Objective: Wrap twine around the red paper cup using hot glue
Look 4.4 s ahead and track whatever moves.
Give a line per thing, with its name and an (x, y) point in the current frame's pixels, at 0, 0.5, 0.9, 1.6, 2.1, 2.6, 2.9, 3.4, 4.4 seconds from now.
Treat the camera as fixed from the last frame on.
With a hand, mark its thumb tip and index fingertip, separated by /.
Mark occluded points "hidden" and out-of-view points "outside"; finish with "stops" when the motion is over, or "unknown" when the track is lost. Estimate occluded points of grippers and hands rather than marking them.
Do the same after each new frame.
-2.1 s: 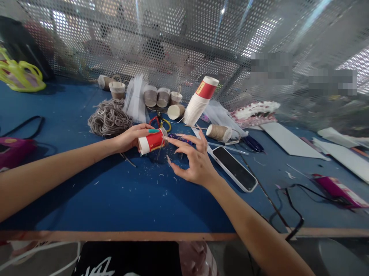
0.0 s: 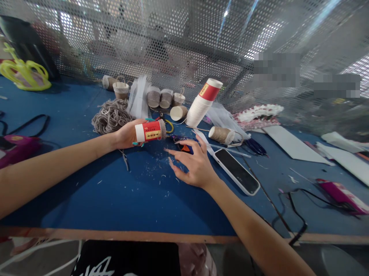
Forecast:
red and white paper cup: (150, 131) (152, 135) (150, 130) (150, 128) (149, 127) (167, 143) (163, 144) (157, 134) (161, 136)
blue hot glue gun: (186, 143) (186, 143) (186, 143) (186, 143) (186, 143) (186, 143) (188, 143) (190, 143) (201, 133)
left hand: (148, 120)/(155, 128) (151, 124)/(158, 132) (148, 120)/(154, 127) (147, 120)/(154, 127) (146, 120)/(152, 127) (158, 133)/(170, 139) (167, 156)/(165, 138) (162, 145)/(160, 128) (157, 146)/(163, 135)
right hand: (173, 162)/(171, 159) (170, 162)/(173, 156) (171, 163)/(172, 157) (168, 160)/(169, 156) (173, 157)/(176, 158) (169, 161)/(189, 134) (167, 162)/(177, 132) (180, 145)/(196, 149) (192, 142)/(200, 145)

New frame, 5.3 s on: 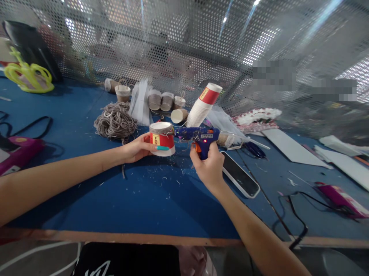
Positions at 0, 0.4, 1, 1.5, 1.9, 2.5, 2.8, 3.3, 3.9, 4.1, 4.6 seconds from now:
red and white paper cup: (162, 139) (162, 139) (161, 138) (152, 132) (154, 137) (153, 145) (153, 145) (152, 142) (153, 141) (152, 141) (150, 137)
blue hot glue gun: (201, 138) (201, 137) (205, 136) (193, 142) (186, 146) stops
left hand: (159, 149)/(165, 137) (158, 148)/(165, 135) (158, 147)/(164, 136) (151, 135)/(156, 131) (152, 131)/(156, 134) (157, 134)/(161, 140) (157, 135)/(162, 140) (155, 132)/(159, 140) (154, 131)/(156, 139) (154, 130)/(157, 138) (153, 128)/(155, 136)
right hand: (192, 146)/(196, 141) (194, 146)/(197, 142) (197, 145)/(203, 146) (185, 144)/(199, 146) (188, 146)/(202, 140) (173, 167)/(175, 152) (176, 169)/(177, 160) (174, 166)/(173, 159) (176, 168)/(171, 167) (175, 170)/(169, 168) (174, 167)/(174, 165)

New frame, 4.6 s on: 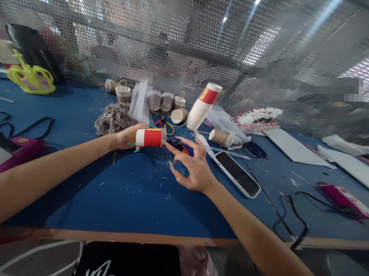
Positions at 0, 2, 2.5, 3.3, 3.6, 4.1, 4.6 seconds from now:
length of gray twine: hidden hidden hidden (125, 90) (136, 89) (156, 87) (188, 87)
left hand: (153, 128)/(155, 136) (158, 144)/(156, 133) (125, 115)/(131, 106) (115, 76)/(120, 65) (134, 92)/(127, 74) (137, 107)/(138, 117) (127, 118)/(127, 125)
right hand: (174, 166)/(174, 165) (187, 159)/(187, 169) (163, 96)/(169, 107) (126, 94)/(129, 104) (132, 89)/(137, 95) (174, 47)/(170, 63) (289, 40)/(270, 56)

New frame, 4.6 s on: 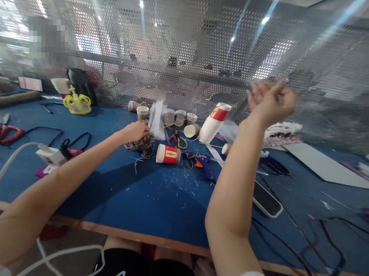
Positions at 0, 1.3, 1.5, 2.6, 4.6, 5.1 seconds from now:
length of gray twine: (199, 110) (197, 112) (192, 109) (225, 128) (193, 171) (209, 164)
left hand: (145, 134)/(145, 140) (144, 114)/(144, 118) (139, 105)/(143, 109) (162, 125)/(159, 130) (175, 173)/(174, 173) (175, 178)/(175, 178)
right hand: (286, 75)/(270, 85) (272, 85)/(258, 101) (266, 88)/(252, 102) (295, 126)/(281, 133) unknown

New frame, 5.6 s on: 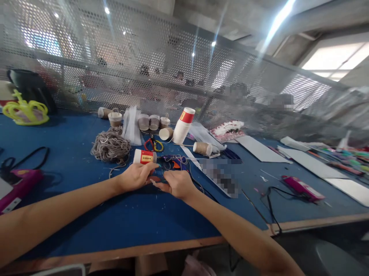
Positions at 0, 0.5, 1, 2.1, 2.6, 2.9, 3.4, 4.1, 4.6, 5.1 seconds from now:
blue hot glue gun: (178, 162) (178, 162) (178, 162) (177, 162) (182, 153) (178, 155) stops
length of gray twine: (182, 163) (192, 166) (228, 157) (214, 176) (207, 170) (204, 169) stops
left hand: (156, 177)/(159, 168) (153, 164)/(153, 146) (151, 164)/(146, 147) (150, 158)/(142, 144) (150, 161)/(139, 143) (152, 165)/(143, 147) (152, 165)/(143, 147) (153, 164)/(145, 145) stops
right hand: (153, 180)/(166, 181) (205, 133)/(198, 148) (208, 122)/(206, 133) (172, 159)/(183, 163) (176, 159)/(180, 161) (168, 162)/(178, 160) (168, 164)/(181, 160) stops

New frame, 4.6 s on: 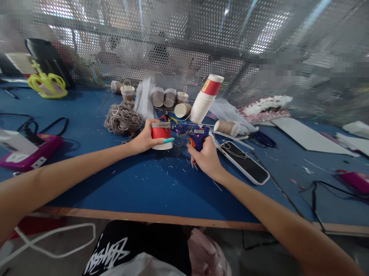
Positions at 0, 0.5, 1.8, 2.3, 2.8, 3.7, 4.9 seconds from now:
red and white paper cup: (161, 136) (161, 136) (154, 127) (154, 126) (156, 128) (165, 144) (164, 145)
blue hot glue gun: (195, 133) (195, 133) (193, 140) (192, 148) (192, 148) (192, 148) hidden
length of gray twine: (229, 150) (230, 150) (231, 151) (214, 156) (223, 154) (220, 149) (220, 147)
left hand: (167, 141)/(158, 122) (167, 140)/(159, 120) (161, 131)/(147, 117) (162, 130)/(146, 116) (163, 130)/(147, 117) (171, 145)/(161, 130) (162, 139)/(170, 131)
right hand: (186, 144)/(199, 141) (186, 144)/(200, 142) (183, 137)/(191, 142) (202, 128)/(212, 127) (191, 132)/(200, 143) (181, 126)/(183, 134) (175, 134)/(175, 142)

